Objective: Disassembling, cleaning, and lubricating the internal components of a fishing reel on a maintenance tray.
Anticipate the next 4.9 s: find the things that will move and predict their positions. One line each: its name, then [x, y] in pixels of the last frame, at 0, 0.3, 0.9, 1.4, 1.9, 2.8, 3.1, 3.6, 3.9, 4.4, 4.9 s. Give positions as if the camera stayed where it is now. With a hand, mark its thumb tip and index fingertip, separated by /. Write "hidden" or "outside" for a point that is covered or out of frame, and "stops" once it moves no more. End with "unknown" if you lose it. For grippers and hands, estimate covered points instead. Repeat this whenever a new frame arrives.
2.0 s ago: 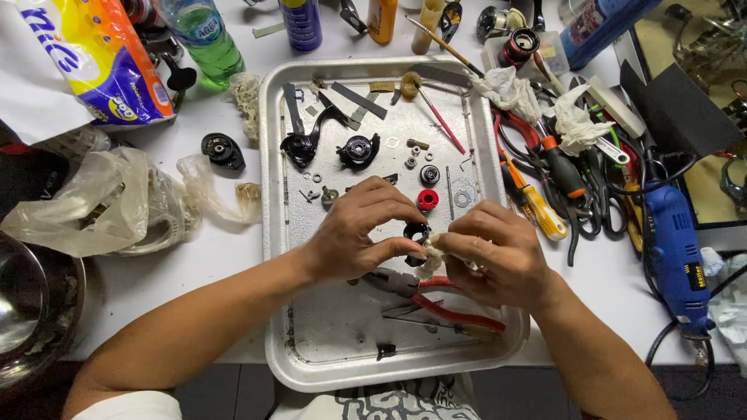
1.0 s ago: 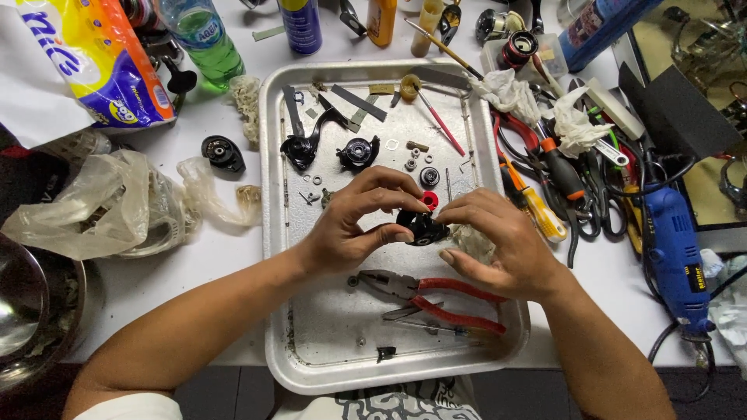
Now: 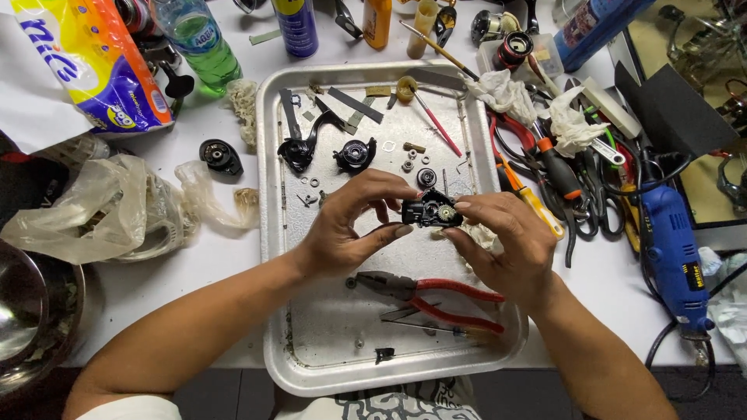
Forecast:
black fishing reel body: [432, 211] [425, 222] [421, 232] [417, 244] [416, 243] [417, 244] [416, 247] [433, 230] [441, 233] [442, 243] [439, 240]
off-white cleaning rag: [479, 238] [478, 240] [461, 245] [457, 219] [452, 219] [453, 218] [457, 221] [477, 238] [480, 241] [478, 250] [470, 249]
left hand: [411, 228]/[415, 191] [412, 237]/[416, 205] [424, 246]/[431, 216] [425, 254]/[426, 232] [423, 252]/[428, 230] [424, 257]/[428, 230] [424, 259]/[427, 235] [416, 239]/[422, 214] [417, 244]/[422, 225] [423, 254]/[426, 233] [414, 252]/[418, 235]
right hand: [449, 226]/[457, 205] [448, 224]/[449, 209] [433, 237]/[429, 218] [438, 250]/[434, 247] [439, 243]/[436, 237] [436, 248]/[434, 237] [438, 252]/[433, 247] [435, 256]/[440, 189] [439, 251]/[440, 204] [427, 260]/[445, 218] [420, 254]/[437, 213]

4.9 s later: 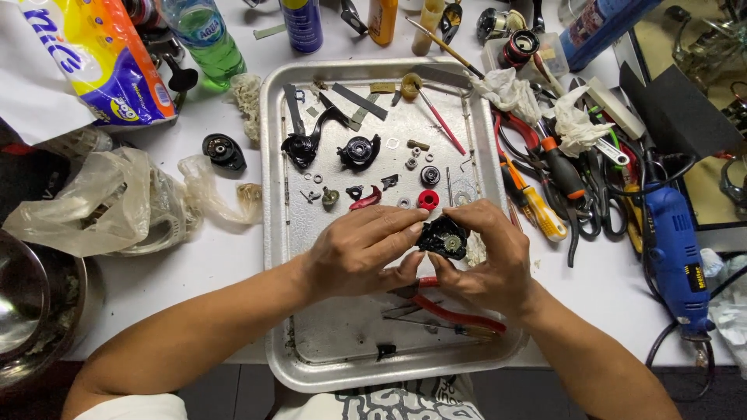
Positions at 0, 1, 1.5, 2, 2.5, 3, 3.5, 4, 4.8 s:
black fishing reel body: [444, 238] [435, 222] [425, 227] [424, 232] [423, 234] [426, 238] [425, 245] [423, 236] [422, 229]
off-white cleaning rag: [475, 247] [476, 224] [477, 213] [473, 216] [475, 242] [463, 216] [468, 215] [464, 214] [459, 229]
left hand: [419, 250]/[423, 233] [424, 240]/[420, 227] [428, 255]/[419, 215] [427, 261]/[420, 208] [425, 268]/[418, 212] [428, 270]/[433, 221] [428, 267]/[446, 222] [429, 255]/[438, 210] [428, 258]/[432, 196]
right hand: [425, 252]/[442, 211] [436, 233]/[428, 241] [443, 232]/[432, 253] [443, 244]/[420, 254] [438, 247]/[449, 226] [445, 246]/[440, 232] [449, 237]/[444, 231] [434, 235]/[435, 221] [438, 234]/[442, 232]

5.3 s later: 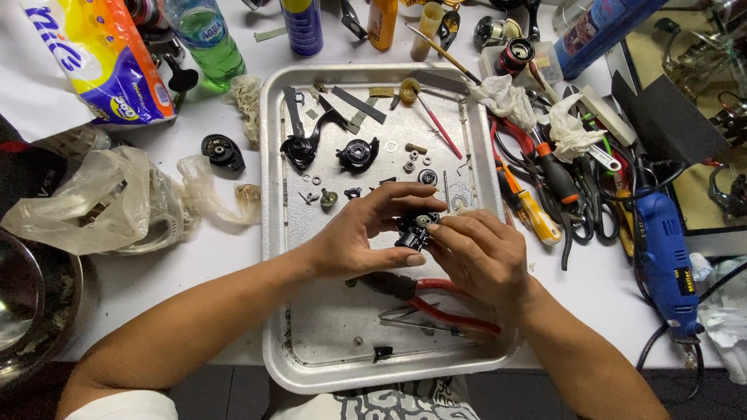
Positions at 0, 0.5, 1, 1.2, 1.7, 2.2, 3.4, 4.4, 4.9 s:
black fishing reel body: [417, 230] [418, 231] [419, 240] [417, 235] [419, 236] [420, 241] [425, 248] [415, 243] [414, 243]
left hand: [423, 258]/[433, 188] [419, 254]/[428, 183] [416, 260]/[427, 196] [415, 259]/[424, 187] [420, 257]/[426, 192] [419, 266]/[432, 195] [427, 260]/[441, 228] [426, 259]/[431, 227] [424, 256]/[443, 220]
right hand: [428, 235]/[426, 228] [436, 242]/[427, 234] [433, 249]/[428, 241] [436, 245]/[432, 234] [432, 251]/[426, 247] [439, 247]/[428, 242] [437, 240]/[433, 242] [432, 241]/[421, 239] [435, 242]/[426, 241]

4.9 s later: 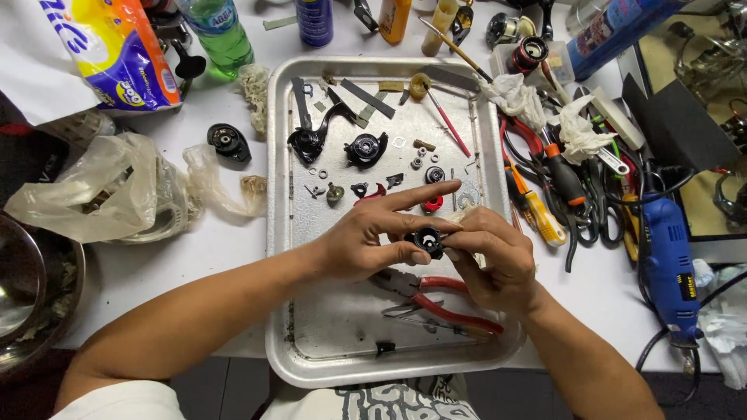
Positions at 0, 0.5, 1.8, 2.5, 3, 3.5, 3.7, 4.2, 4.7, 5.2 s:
black fishing reel body: [426, 243] [434, 230] [435, 227] [435, 236] [433, 232] [435, 231] [434, 233] [435, 242] [432, 233] [430, 234]
off-white cleaning rag: [465, 218] [472, 224] [470, 231] [470, 227] [469, 229] [477, 229] [477, 228] [473, 224] [466, 241] [473, 249]
left hand: [436, 257]/[458, 221] [439, 255]/[461, 207] [434, 237]/[445, 206] [427, 247]/[445, 219] [428, 246]/[440, 216] [432, 245]/[447, 211] [430, 247]/[446, 216] [436, 255]/[455, 226] [429, 246]/[440, 215] [431, 249]/[441, 215]
right hand: [447, 243]/[438, 242] [454, 235]/[453, 230] [449, 242]/[456, 228] [455, 241]/[454, 233] [456, 242]/[454, 233] [453, 237]/[458, 230] [451, 243]/[453, 234] [456, 249]/[454, 236] [450, 243]/[451, 228] [447, 242]/[448, 229]

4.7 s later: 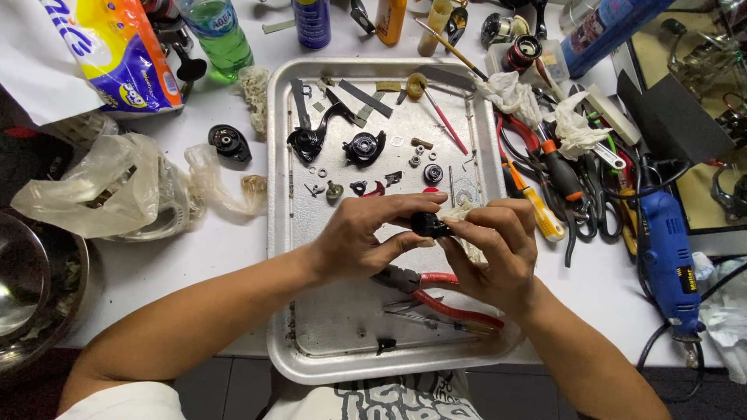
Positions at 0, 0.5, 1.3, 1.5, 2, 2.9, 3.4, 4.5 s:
black fishing reel body: [428, 224] [426, 224] [414, 228] [411, 226] [410, 237] [411, 242] [415, 241] [424, 234]
off-white cleaning rag: [462, 231] [469, 238] [468, 237] [464, 231] [459, 226] [454, 217] [457, 219] [461, 212]
left hand: [425, 236]/[436, 205] [427, 240]/[437, 205] [434, 238]/[424, 213] [436, 236]/[427, 210] [439, 250]/[428, 220] [436, 265]/[436, 234] [433, 260]/[440, 229] [436, 253]/[449, 213]
right hand: [446, 233]/[447, 218] [443, 232]/[444, 219] [434, 239]/[431, 226] [432, 230]/[428, 222] [423, 247]/[426, 231] [425, 256]/[437, 246] [429, 252]/[437, 242] [450, 238]/[439, 233]

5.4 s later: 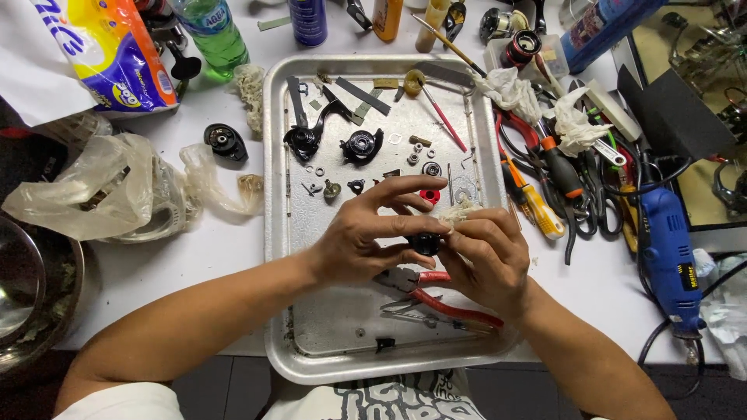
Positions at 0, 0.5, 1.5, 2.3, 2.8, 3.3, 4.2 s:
black fishing reel body: [425, 241] [423, 238] [422, 229] [422, 226] [412, 213] [421, 222] [421, 223]
off-white cleaning rag: [460, 212] [457, 214] [465, 236] [461, 212] [452, 215] [459, 229] [459, 213]
left hand: [436, 260]/[449, 223] [438, 255]/[443, 219] [429, 244]/[447, 208] [435, 248]/[446, 209] [424, 232]/[434, 193] [429, 241]/[437, 203] [432, 238]/[438, 200]
right hand: [439, 241]/[446, 238] [432, 243]/[438, 240] [443, 244]/[445, 227] [430, 237]/[436, 232] [426, 238]/[427, 220] [438, 235]/[441, 225] [436, 238]/[438, 229]

